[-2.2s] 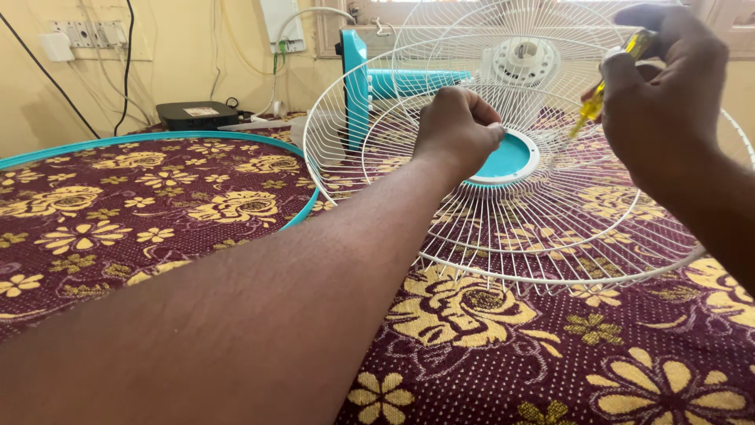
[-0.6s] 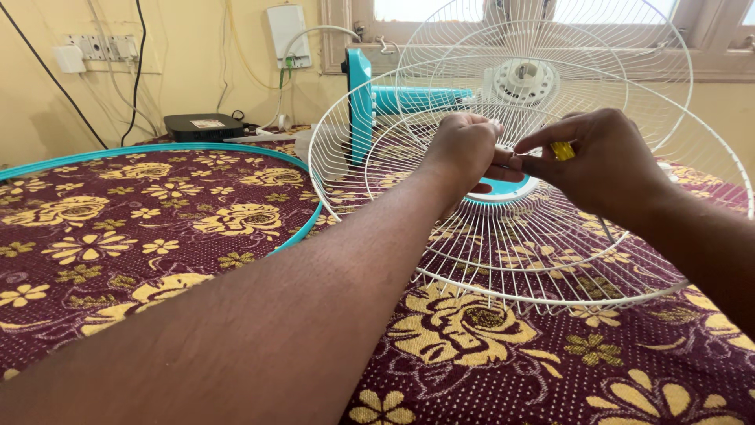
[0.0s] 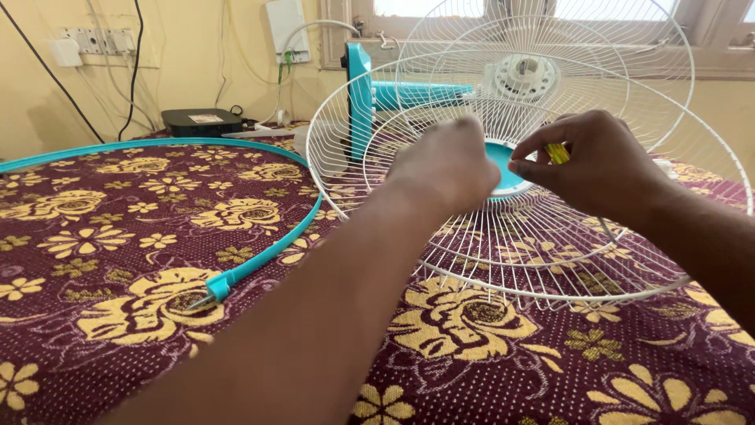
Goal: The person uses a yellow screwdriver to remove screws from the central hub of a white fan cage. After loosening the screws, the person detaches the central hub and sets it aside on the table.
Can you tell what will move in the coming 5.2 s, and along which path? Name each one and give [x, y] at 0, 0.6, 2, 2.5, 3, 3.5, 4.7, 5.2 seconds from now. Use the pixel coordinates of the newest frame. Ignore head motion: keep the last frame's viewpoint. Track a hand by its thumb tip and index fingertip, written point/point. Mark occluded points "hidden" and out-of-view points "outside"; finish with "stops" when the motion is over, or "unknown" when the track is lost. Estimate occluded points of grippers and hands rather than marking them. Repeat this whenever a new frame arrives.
yellow screwdriver: [564, 161] [570, 137] outside outside outside hidden [479, 117] [472, 122]
small metal screw: [511, 161] [511, 151] hidden [694, 247] [694, 247] [694, 247] hidden hidden
left hand: [474, 174]/[462, 162] [514, 218]/[457, 190] [482, 240]/[472, 239] [519, 244]/[478, 243] [548, 244]/[505, 222] [547, 263]/[500, 254] [446, 192]/[441, 171] [465, 203]/[435, 183]
right hand: [516, 170]/[519, 159] [515, 161]/[519, 151] [711, 256]/[706, 251] [715, 252]/[707, 239] [714, 252]/[706, 235] [734, 174]/[746, 145] [478, 100]/[493, 72] [472, 102]/[484, 74]

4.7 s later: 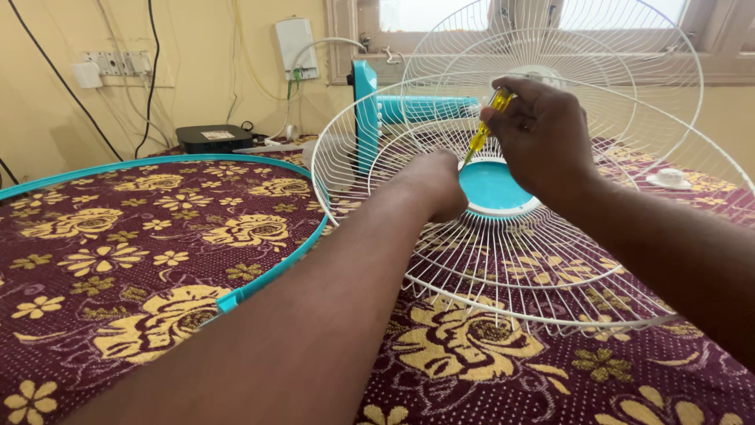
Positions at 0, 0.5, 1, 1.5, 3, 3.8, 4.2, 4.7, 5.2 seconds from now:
yellow screwdriver: [484, 130] [477, 135] [470, 137] [469, 140] [479, 138] [475, 138] stops
left hand: [452, 203]/[447, 183] [472, 214]/[441, 194] stops
right hand: [483, 113]/[496, 86] [476, 116]/[488, 88] [466, 126]/[475, 90] [455, 129]/[472, 101] [473, 126]/[482, 93] [465, 130]/[471, 88] [464, 132]/[471, 93] [458, 133]/[477, 103] [472, 134]/[475, 111]

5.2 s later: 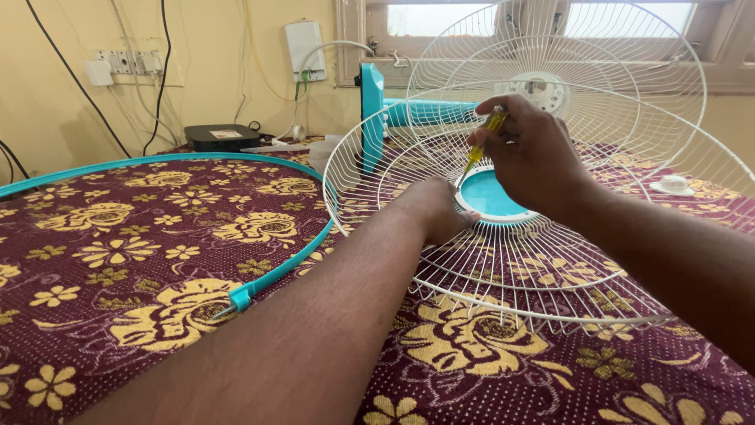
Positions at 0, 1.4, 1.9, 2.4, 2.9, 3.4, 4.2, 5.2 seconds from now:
right hand: [478, 137]/[481, 114] [475, 133]/[480, 116] [471, 133]/[482, 106] [476, 137]/[484, 99] [472, 135]/[482, 115] [472, 137]/[479, 103] [483, 126]/[495, 81] [472, 131]/[479, 105]

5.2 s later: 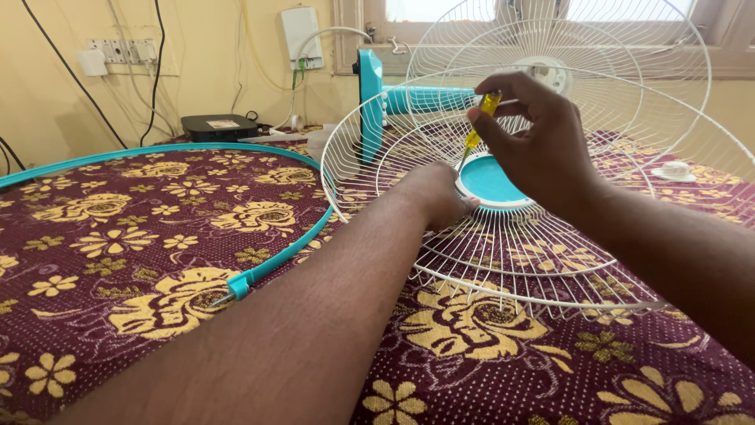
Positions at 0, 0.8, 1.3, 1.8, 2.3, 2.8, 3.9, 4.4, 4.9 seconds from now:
yellow screwdriver: [478, 130] [475, 128] [480, 136] [479, 131] [480, 128] [480, 127] [475, 130] [491, 144] [488, 133]
right hand: [472, 118]/[479, 91] [483, 113]/[477, 77] [470, 123]/[485, 95] [475, 118]/[503, 88] [485, 110]/[490, 86] [487, 112]/[492, 80] [480, 112]/[484, 90] [471, 120]/[483, 115] [472, 127]/[502, 88]

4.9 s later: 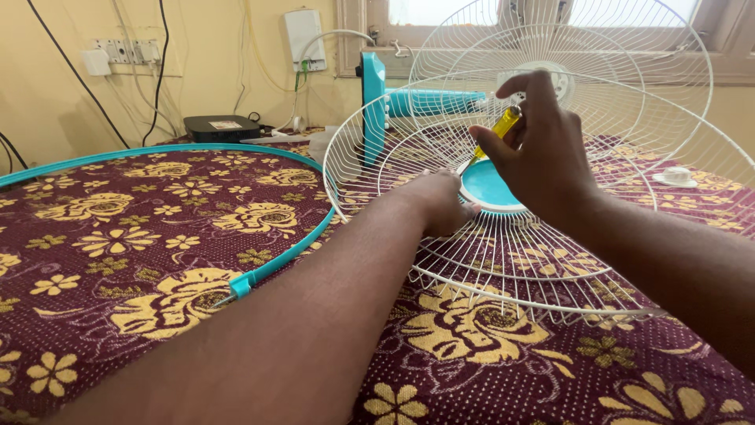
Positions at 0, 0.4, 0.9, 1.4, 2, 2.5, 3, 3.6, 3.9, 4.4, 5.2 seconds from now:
yellow screwdriver: [491, 139] [490, 137] [491, 137] [501, 148] [510, 155] [510, 156] [509, 156] [515, 149] [521, 144] [523, 146] [557, 130]
left hand: [481, 212]/[453, 184] [467, 221]/[445, 177] [486, 228]/[451, 180] [485, 229]/[453, 183] [488, 231]/[452, 184] [489, 230]/[452, 182] [489, 229]/[451, 179] [477, 206]/[453, 172] [464, 189]/[462, 178] [459, 184]/[456, 181] [462, 180]/[459, 181]
right hand: [474, 133]/[505, 95] [478, 134]/[493, 107] [484, 134]/[489, 116] [499, 154]/[497, 141] [504, 157]/[502, 131] [500, 153]/[502, 138] [500, 151]/[502, 143] [505, 157]/[512, 139] [513, 148]/[519, 140] [517, 148]/[523, 141] [545, 133]/[558, 126]

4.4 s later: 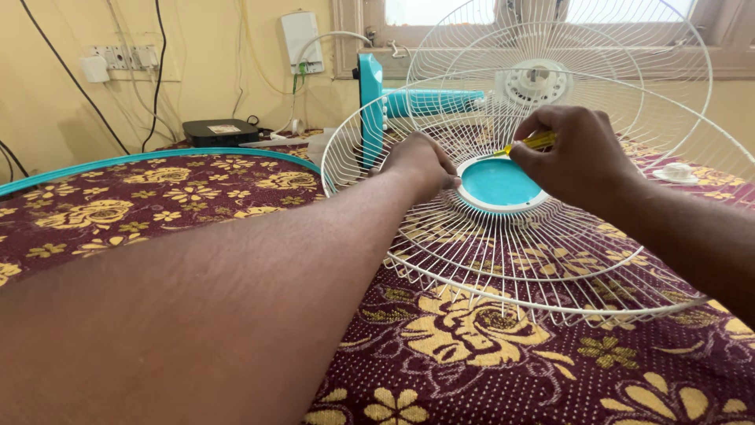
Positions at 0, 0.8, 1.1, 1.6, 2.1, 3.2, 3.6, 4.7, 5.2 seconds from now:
yellow screwdriver: [521, 145] [556, 129] [554, 123] [524, 133] [496, 134] [481, 138] [463, 154] [466, 181] [464, 182]
small metal screw: [459, 178] [461, 177] [465, 174] [472, 169] [478, 165] hidden hidden hidden hidden
left hand: [458, 185]/[455, 181] [461, 180]/[458, 182] [459, 182]/[447, 177] [457, 161]/[448, 168] [477, 168]/[468, 178] [476, 121]/[485, 150] [468, 163]/[458, 163] [470, 193]/[466, 170] [470, 194]/[464, 171]
right hand: [515, 147]/[522, 141] [544, 133]/[556, 125] [552, 125]/[559, 118] [523, 143]/[523, 130] [487, 181]/[494, 171] [491, 183]/[500, 172] [508, 166]/[505, 154] [710, 97]/[716, 86] [753, 220]/[742, 213]

